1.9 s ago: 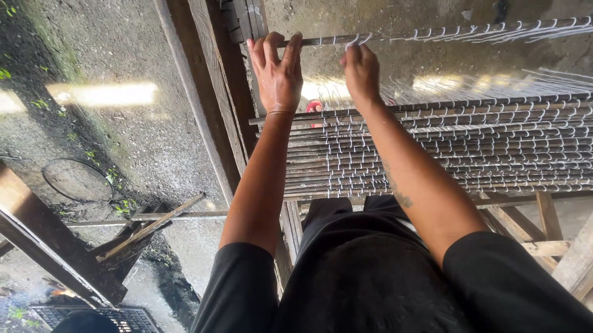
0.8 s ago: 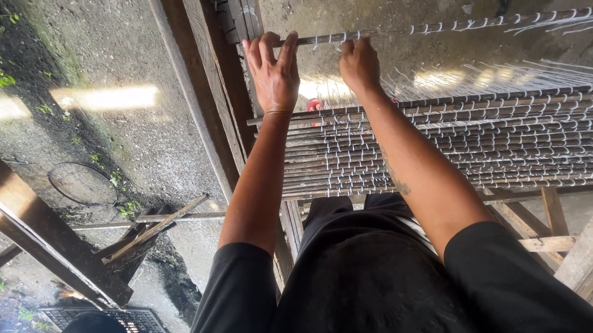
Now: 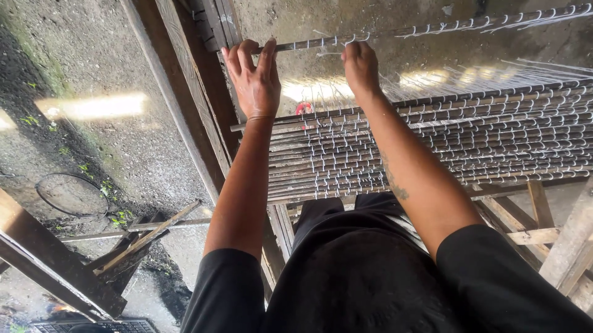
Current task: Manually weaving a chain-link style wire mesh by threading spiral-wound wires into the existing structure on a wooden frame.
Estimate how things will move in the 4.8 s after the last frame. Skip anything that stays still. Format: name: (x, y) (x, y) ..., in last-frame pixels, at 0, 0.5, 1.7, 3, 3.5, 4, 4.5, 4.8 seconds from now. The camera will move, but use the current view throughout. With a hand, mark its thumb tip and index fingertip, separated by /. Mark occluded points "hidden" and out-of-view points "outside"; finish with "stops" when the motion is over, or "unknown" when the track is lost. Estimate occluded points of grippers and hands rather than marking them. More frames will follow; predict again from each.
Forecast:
thin rod with white strings looped along it: (426, 31) (420, 28) (434, 29) (440, 26) (432, 23) (463, 23) (473, 29) (467, 27)
left hand: (272, 52)/(275, 39) (273, 51)/(274, 40) (271, 51)/(275, 42) (273, 50)/(274, 41) (270, 52)/(273, 41) (269, 56)/(269, 44) (270, 83)/(264, 50) (271, 90)/(264, 48)
right hand: (352, 49)/(345, 59) (351, 31)/(350, 54) (386, 41)/(376, 55) (393, 41)/(386, 57) (394, 54)/(403, 50) (423, 71)/(418, 62) (441, 52)/(449, 17) (484, 41)/(489, 32)

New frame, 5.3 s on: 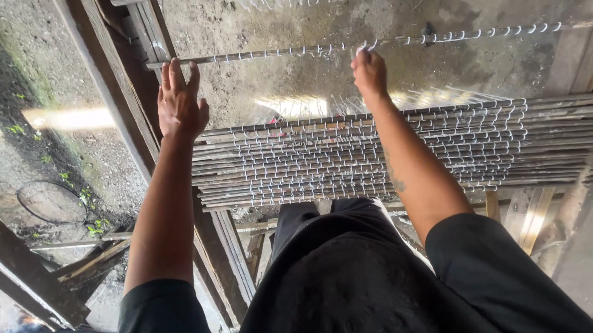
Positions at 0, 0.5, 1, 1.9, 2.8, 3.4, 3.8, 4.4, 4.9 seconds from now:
left hand: (201, 100)/(191, 60) (202, 104)/(193, 61) (202, 106)/(195, 61) (201, 109)/(195, 60) (205, 111)/(195, 60) stops
right hand: (364, 55)/(355, 65) (362, 49)/(361, 68) (376, 52)/(376, 62) (382, 48)/(372, 67) (408, 52)/(399, 63) (409, 36)/(406, 47) (458, 41)/(460, 27) (433, 48)/(422, 55) (484, 40)/(482, 31)

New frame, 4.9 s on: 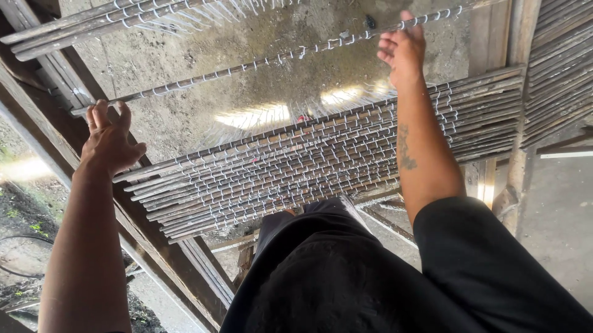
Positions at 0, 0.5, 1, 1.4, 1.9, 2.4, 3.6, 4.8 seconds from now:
thin rod with white strings looped along it: (298, 53) (300, 53) (301, 52) (302, 53) (302, 52) (297, 55) (300, 85) (332, 98)
left hand: (145, 148)/(124, 102) (145, 148)/(124, 103) (145, 148)/(125, 103) (143, 149)/(125, 104) (144, 150)/(125, 105) (144, 149)/(125, 104) (159, 165)/(144, 134) (162, 322)/(154, 295)
right hand: (401, 33)/(398, 24) (379, 43)/(373, 53) (376, 33)/(370, 39) (418, 26)/(417, 12) (409, 33)/(399, 39) (443, 38)/(453, 8) (464, 80)/(458, 40) (291, 139)/(301, 145)

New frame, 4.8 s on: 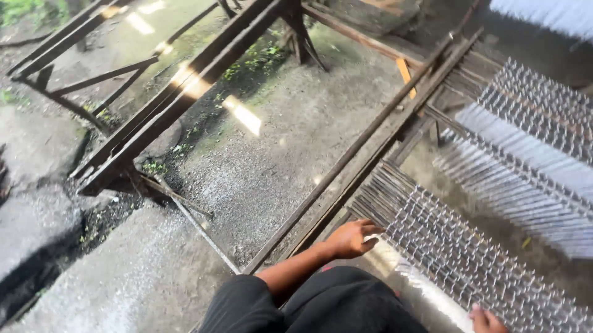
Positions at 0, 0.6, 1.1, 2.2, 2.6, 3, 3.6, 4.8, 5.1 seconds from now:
thin rod with white strings looped along it: (528, 180) (528, 180) (528, 180) (528, 180) outside outside (575, 267) (570, 196) (567, 193)
left hand: (376, 241)/(385, 231) (392, 310)/(411, 328) outside (424, 270)/(430, 261) (457, 191)/(468, 179) (454, 178)/(458, 174) (436, 192)/(435, 191) (424, 199)/(437, 195) (420, 200)/(437, 195)
right hand: (476, 303)/(467, 315) (419, 312)/(421, 321) (442, 321)/(443, 331) outside outside outside (498, 310)/(494, 315) (445, 220)/(453, 203) (444, 222)/(453, 211)

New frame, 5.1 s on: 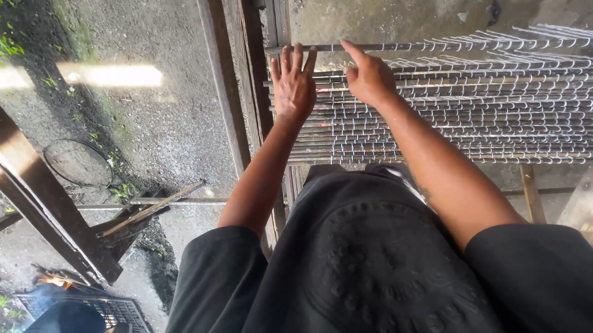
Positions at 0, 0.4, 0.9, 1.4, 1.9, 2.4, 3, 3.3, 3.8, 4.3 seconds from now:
thin rod with white strings looped along it: (463, 44) (465, 48) (472, 46) (475, 49) (480, 49) (485, 50) (489, 50) (486, 49) (486, 50) (494, 51)
right hand: (348, 70)/(345, 39) (360, 68)/(360, 39) (388, 58)/(396, 32) (389, 59)/(394, 35) (378, 64)/(374, 39) (432, 54)/(446, 34) (409, 63)/(411, 37) (411, 59)/(416, 34) (398, 63)/(397, 38) (439, 64)/(446, 43)

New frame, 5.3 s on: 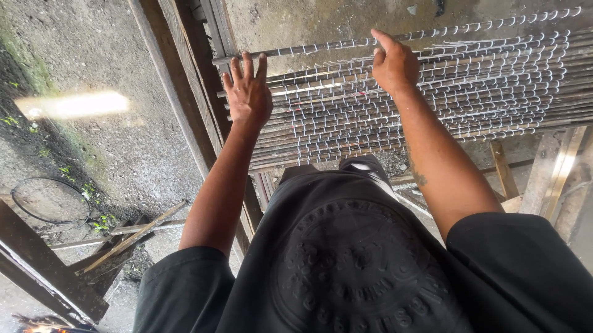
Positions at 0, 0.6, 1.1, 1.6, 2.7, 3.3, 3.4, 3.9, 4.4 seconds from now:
thin rod with white strings looped along it: (417, 35) (418, 35) (420, 38) (429, 35) (433, 36) (434, 37) (435, 36) (430, 38) (429, 35)
left hand: (256, 87)/(262, 53) (258, 88)/(262, 53) (258, 90)/(262, 53) (264, 94)/(264, 54) (264, 99)/(266, 55) (265, 99)/(267, 56) (264, 100)/(267, 55) (266, 98)/(267, 55) (267, 95)/(266, 51)
right hand: (378, 50)/(375, 30) (402, 48)/(402, 25) (434, 47)/(442, 23) (410, 50)/(403, 29) (456, 49)/(460, 23) (459, 43)/(459, 20) (476, 47)/(482, 18) (462, 48)/(456, 27) (480, 38)/(481, 15)

